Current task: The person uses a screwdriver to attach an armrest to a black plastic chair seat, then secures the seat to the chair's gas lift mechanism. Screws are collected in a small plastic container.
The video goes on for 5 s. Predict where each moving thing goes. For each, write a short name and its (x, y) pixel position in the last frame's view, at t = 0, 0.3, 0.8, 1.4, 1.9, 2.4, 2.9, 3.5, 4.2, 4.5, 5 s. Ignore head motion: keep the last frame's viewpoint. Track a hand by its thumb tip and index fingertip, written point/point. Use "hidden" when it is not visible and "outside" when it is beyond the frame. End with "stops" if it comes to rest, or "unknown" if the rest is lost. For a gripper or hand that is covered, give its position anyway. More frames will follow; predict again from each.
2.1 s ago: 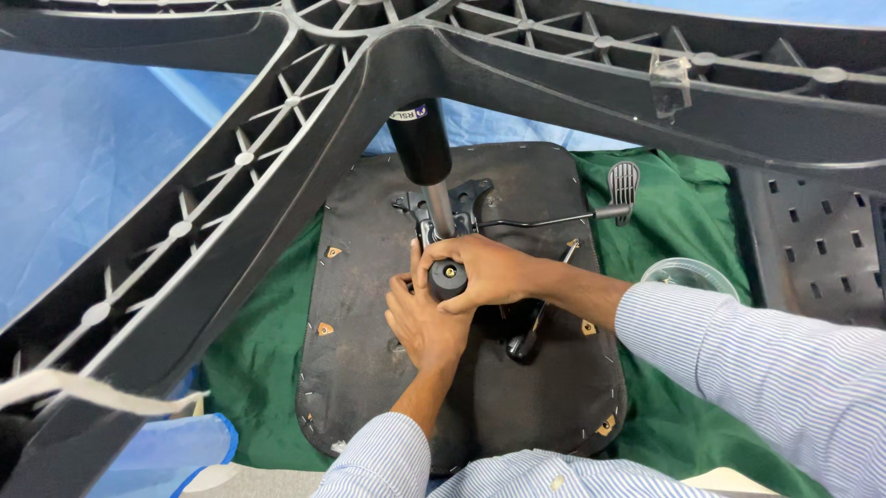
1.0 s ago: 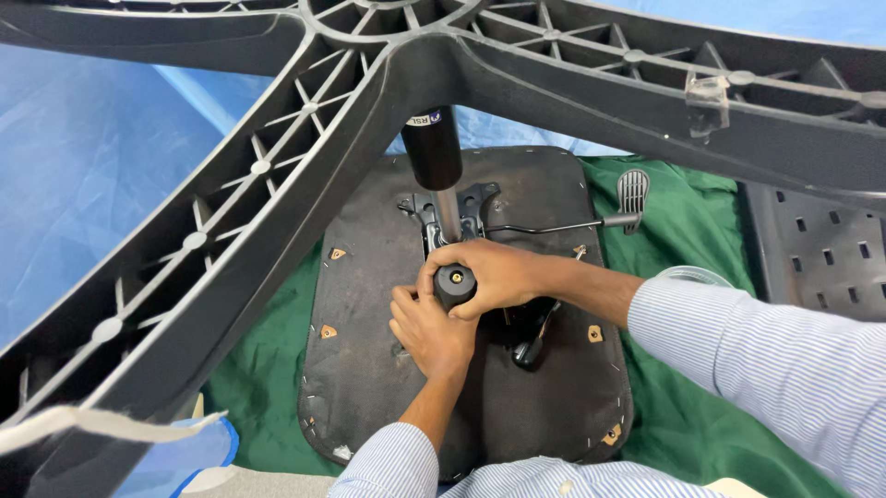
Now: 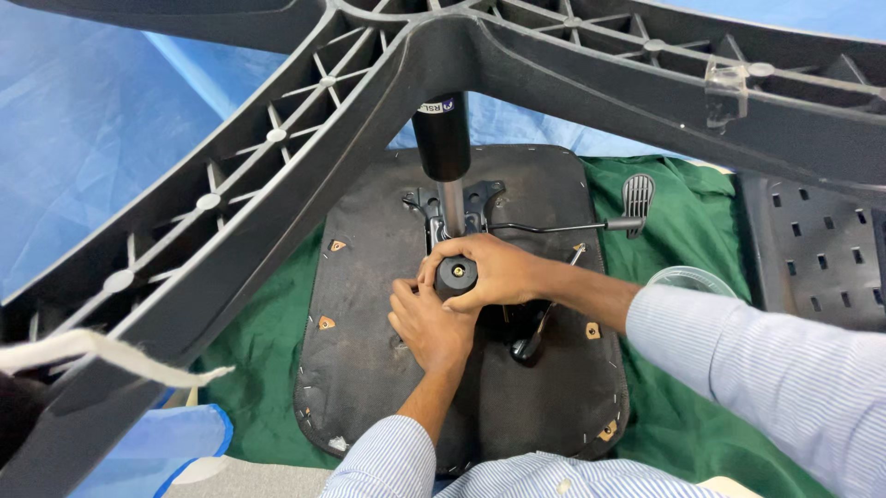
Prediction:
left hand: (478, 294)/(428, 273) (472, 293)/(430, 263) (455, 291)/(422, 264) (488, 263)/(461, 242) (488, 263)/(469, 254) (486, 278)/(469, 274) (481, 259)/(465, 252) (481, 266)/(464, 261) (480, 264)/(460, 253) (475, 258)/(453, 249) (475, 275)/(456, 265)
right hand: (448, 304)/(433, 282) (438, 301)/(436, 284) (423, 278)/(439, 271) (480, 236)/(500, 197) (415, 198)/(438, 213) (423, 207)/(438, 218) (420, 214)/(436, 219) (434, 225)/(426, 216) (429, 234)/(423, 213) (429, 228)/(449, 215) (429, 227)/(430, 210)

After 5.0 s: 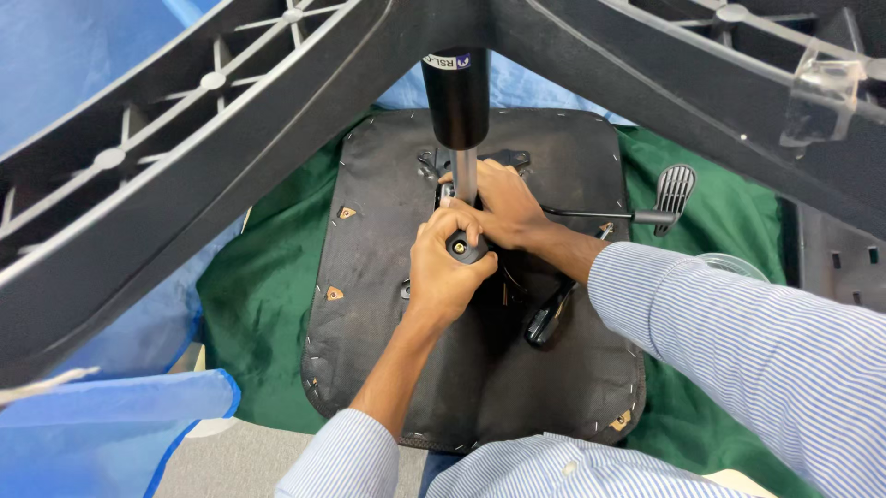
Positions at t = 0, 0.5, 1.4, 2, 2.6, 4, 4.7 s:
left hand: (491, 257)/(471, 246) (496, 234)/(470, 221) (481, 254)/(469, 242) (481, 234)/(463, 219) (484, 256)/(471, 239) (492, 244)/(485, 233) (490, 263)/(485, 239)
right hand: (446, 203)/(449, 184) (471, 203)/(493, 178) (493, 197)/(498, 181) (519, 206)/(524, 195) (522, 207)/(522, 206) (525, 199)/(534, 196) (526, 200)/(540, 199)

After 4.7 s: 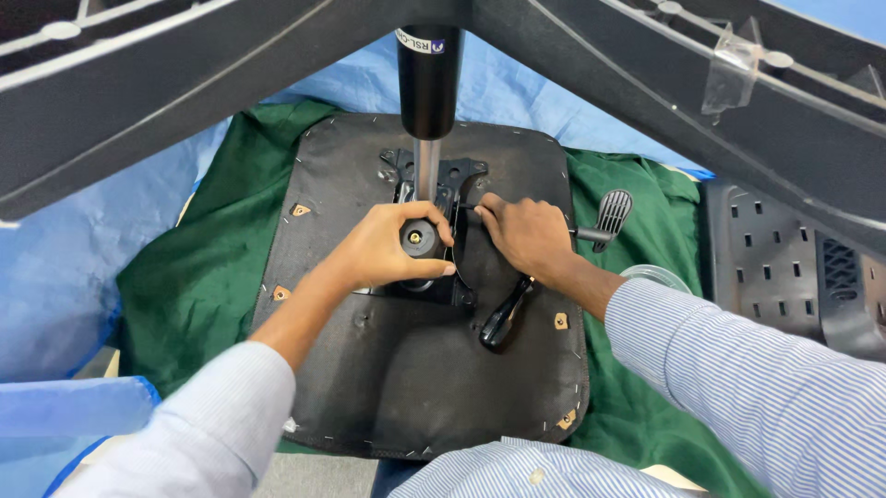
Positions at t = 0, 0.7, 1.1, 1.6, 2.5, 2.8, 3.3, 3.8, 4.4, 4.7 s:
left hand: (445, 268)/(440, 244) (439, 219)/(407, 211) (442, 245)/(436, 242) (436, 220)/(406, 208) (439, 243)/(422, 220) (441, 232)/(423, 226) (414, 203)/(436, 237) (396, 207)/(437, 231) (441, 274)/(371, 237) (438, 277)/(387, 236)
right hand: (479, 210)/(491, 209) (477, 209)/(493, 209) (474, 209)/(493, 209) (474, 211)/(494, 211) (473, 212)/(492, 211) (474, 212)/(493, 211) (472, 211)/(492, 210) (474, 212)/(493, 213) (376, 259)/(400, 224) (382, 244)/(396, 228)

